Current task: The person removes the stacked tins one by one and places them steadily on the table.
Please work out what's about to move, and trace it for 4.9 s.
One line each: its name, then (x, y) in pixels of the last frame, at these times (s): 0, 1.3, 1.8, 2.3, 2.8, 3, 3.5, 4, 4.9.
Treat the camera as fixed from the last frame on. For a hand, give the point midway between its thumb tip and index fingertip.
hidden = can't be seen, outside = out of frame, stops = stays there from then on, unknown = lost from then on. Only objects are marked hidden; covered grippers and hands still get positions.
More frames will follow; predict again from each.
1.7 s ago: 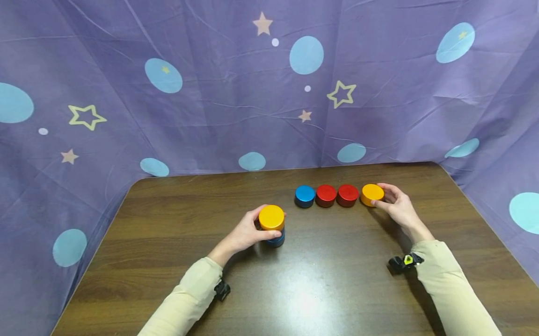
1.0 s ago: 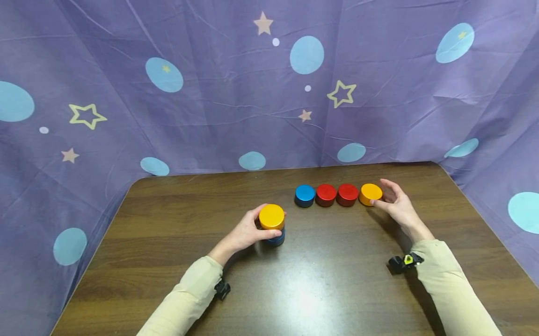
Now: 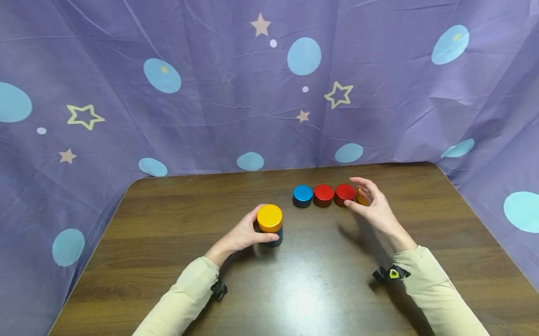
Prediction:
yellow round tin: (269, 218) (269, 218) (269, 218) (269, 219) (273, 219) (278, 219) (290, 216) (309, 215) (350, 209)
right hand: (342, 190) (296, 209) (275, 217) (267, 217) (272, 218) (276, 217) (288, 214) (307, 213) (349, 207)

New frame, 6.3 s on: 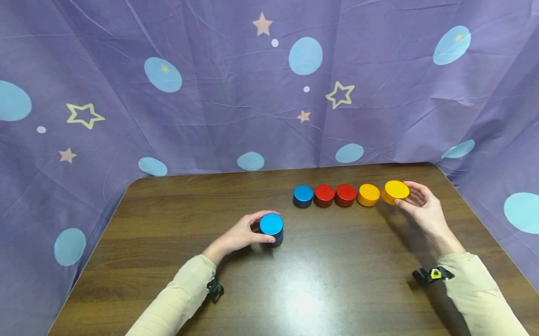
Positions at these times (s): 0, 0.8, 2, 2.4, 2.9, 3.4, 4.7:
right hand: (391, 191) (388, 194) (389, 184) (368, 190) (337, 205) (311, 215) (269, 223)

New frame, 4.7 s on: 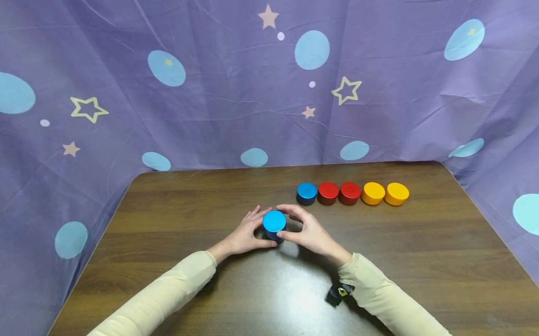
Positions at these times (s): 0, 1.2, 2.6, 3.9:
blue round tin: (275, 223) (301, 218) (365, 204) (420, 196)
right hand: (271, 220) (297, 215) (361, 202) (415, 194)

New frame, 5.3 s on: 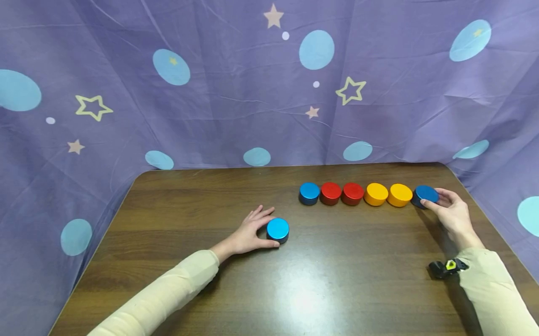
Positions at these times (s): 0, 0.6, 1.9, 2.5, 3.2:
blue round tin: (278, 231) (278, 227) (270, 205) (274, 195) (281, 192)
left hand: (272, 232) (272, 227) (265, 206) (269, 196) (276, 192)
right hand: (419, 194) (430, 193) (385, 206) (375, 217) (370, 217)

